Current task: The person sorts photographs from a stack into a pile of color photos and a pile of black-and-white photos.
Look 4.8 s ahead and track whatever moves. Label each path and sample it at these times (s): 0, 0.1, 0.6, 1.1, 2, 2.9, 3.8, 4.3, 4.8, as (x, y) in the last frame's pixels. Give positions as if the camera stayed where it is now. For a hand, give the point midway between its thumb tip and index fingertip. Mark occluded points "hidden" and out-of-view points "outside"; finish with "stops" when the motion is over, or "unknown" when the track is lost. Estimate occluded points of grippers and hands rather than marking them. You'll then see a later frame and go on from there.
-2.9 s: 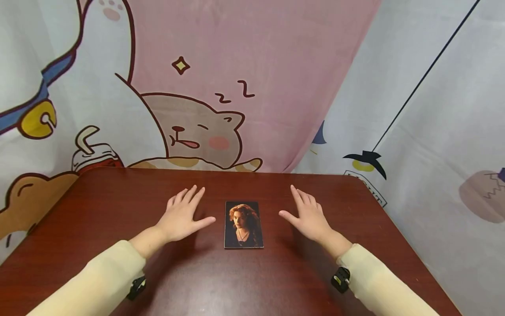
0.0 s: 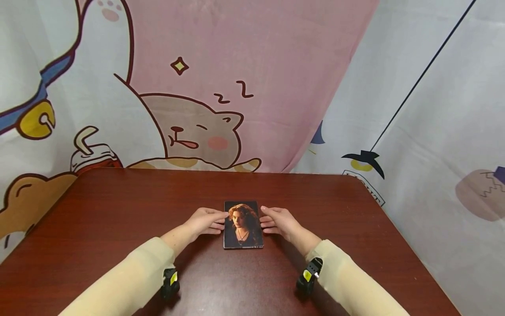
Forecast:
color portrait photo of a red-haired woman: (243, 224) (243, 224) (244, 220) (247, 216) (229, 215) (208, 220) (197, 224) stops
left hand: (231, 215) (231, 214) (232, 212) (235, 212) (218, 211) (197, 215) (185, 218) (189, 213) (212, 210)
right hand: (268, 210) (268, 210) (269, 209) (266, 213) (248, 212) (230, 216) (222, 218) (230, 213) (246, 212)

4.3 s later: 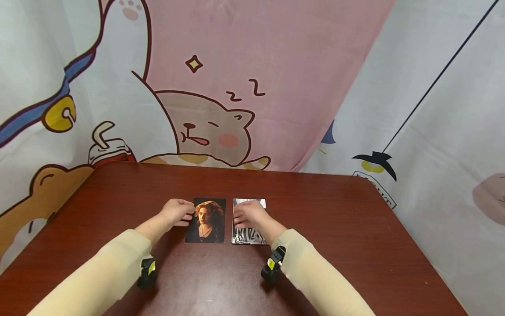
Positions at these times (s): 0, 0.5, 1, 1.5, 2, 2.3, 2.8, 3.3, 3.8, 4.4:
black-and-white photo of a couple with striped clothing: (250, 222) (250, 222) (250, 222) (250, 222) (251, 221) (251, 219) (252, 215) (256, 213) (261, 213) (272, 213)
left hand: (199, 208) (221, 206) (233, 209) (238, 212) (239, 211) (239, 209) (239, 207) (243, 208) (248, 207) (259, 205)
right hand: (239, 209) (255, 210) (270, 209) (272, 212) (272, 210) (273, 208) (275, 206) (275, 207) (280, 208) (291, 208)

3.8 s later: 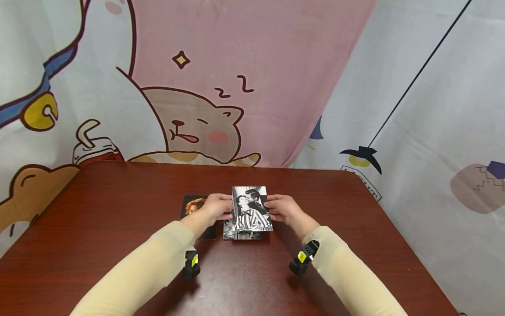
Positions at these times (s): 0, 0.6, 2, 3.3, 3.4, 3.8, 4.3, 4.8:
black-and-white photo of a couple with striped clothing: (252, 209) (263, 209) (283, 214) (283, 220) stops
left hand: (239, 203) (250, 201) (270, 208) (260, 199) (256, 198) (239, 197) (225, 203) (229, 207)
right hand: (270, 203) (281, 203) (301, 209) (297, 208) (294, 207) (282, 204) (267, 205) (265, 206)

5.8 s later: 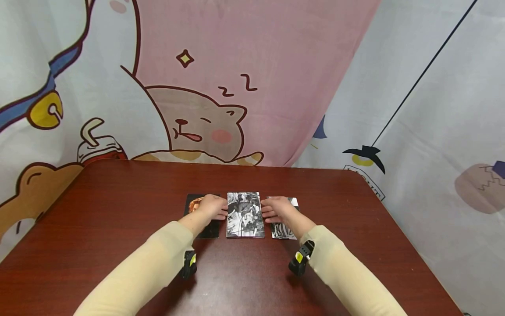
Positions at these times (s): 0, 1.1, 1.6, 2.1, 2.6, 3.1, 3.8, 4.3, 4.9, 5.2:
high-contrast black-and-white group photo: (245, 214) (252, 209) (259, 207) (270, 206) (280, 209) (286, 210) (288, 214) (287, 219) stops
left hand: (231, 203) (240, 202) (248, 199) (259, 198) (267, 201) (273, 203) (276, 208) (275, 206) (254, 200) (242, 198)
right hand: (270, 202) (269, 202) (276, 202) (287, 202) (297, 203) (306, 206) (307, 211) (312, 213) (300, 209) (292, 206)

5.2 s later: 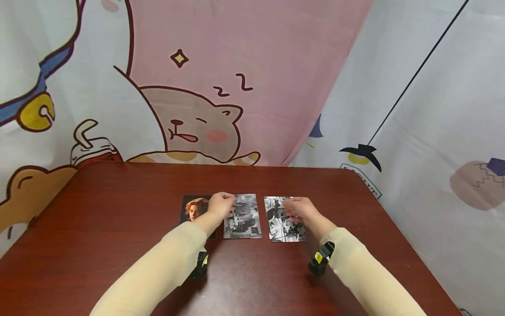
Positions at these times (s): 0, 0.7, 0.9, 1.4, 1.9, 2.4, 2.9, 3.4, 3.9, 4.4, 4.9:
gray black-and-white scene photo: (242, 216) (242, 216) (242, 216) (242, 215) (243, 211) (246, 209) (251, 208) (264, 208) (276, 210) (285, 214) (286, 217)
left hand: (239, 198) (228, 204) (228, 204) (228, 204) (231, 200) (235, 201) (241, 201) (253, 200) (264, 202) (272, 208) (273, 210)
right hand: (289, 205) (267, 206) (265, 206) (264, 203) (266, 201) (265, 201) (269, 203) (282, 202) (294, 205) (301, 208) (303, 212)

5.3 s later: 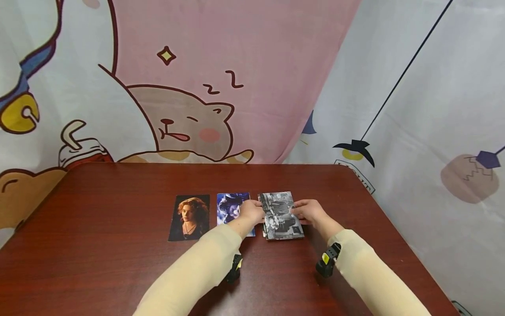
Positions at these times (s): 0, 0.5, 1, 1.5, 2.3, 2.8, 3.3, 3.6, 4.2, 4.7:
blue-purple color photo: (235, 215) (235, 215) (235, 215) (235, 215) (235, 215) (236, 211) (239, 207) (238, 206) (234, 206) (224, 206)
left hand: (269, 210) (263, 201) (238, 195) (222, 198) (223, 203) (223, 198) (229, 197) (229, 196) (222, 197) (213, 196)
right hand: (297, 210) (298, 208) (278, 200) (263, 202) (256, 203) (258, 202) (258, 201) (258, 200) (254, 199) (245, 199)

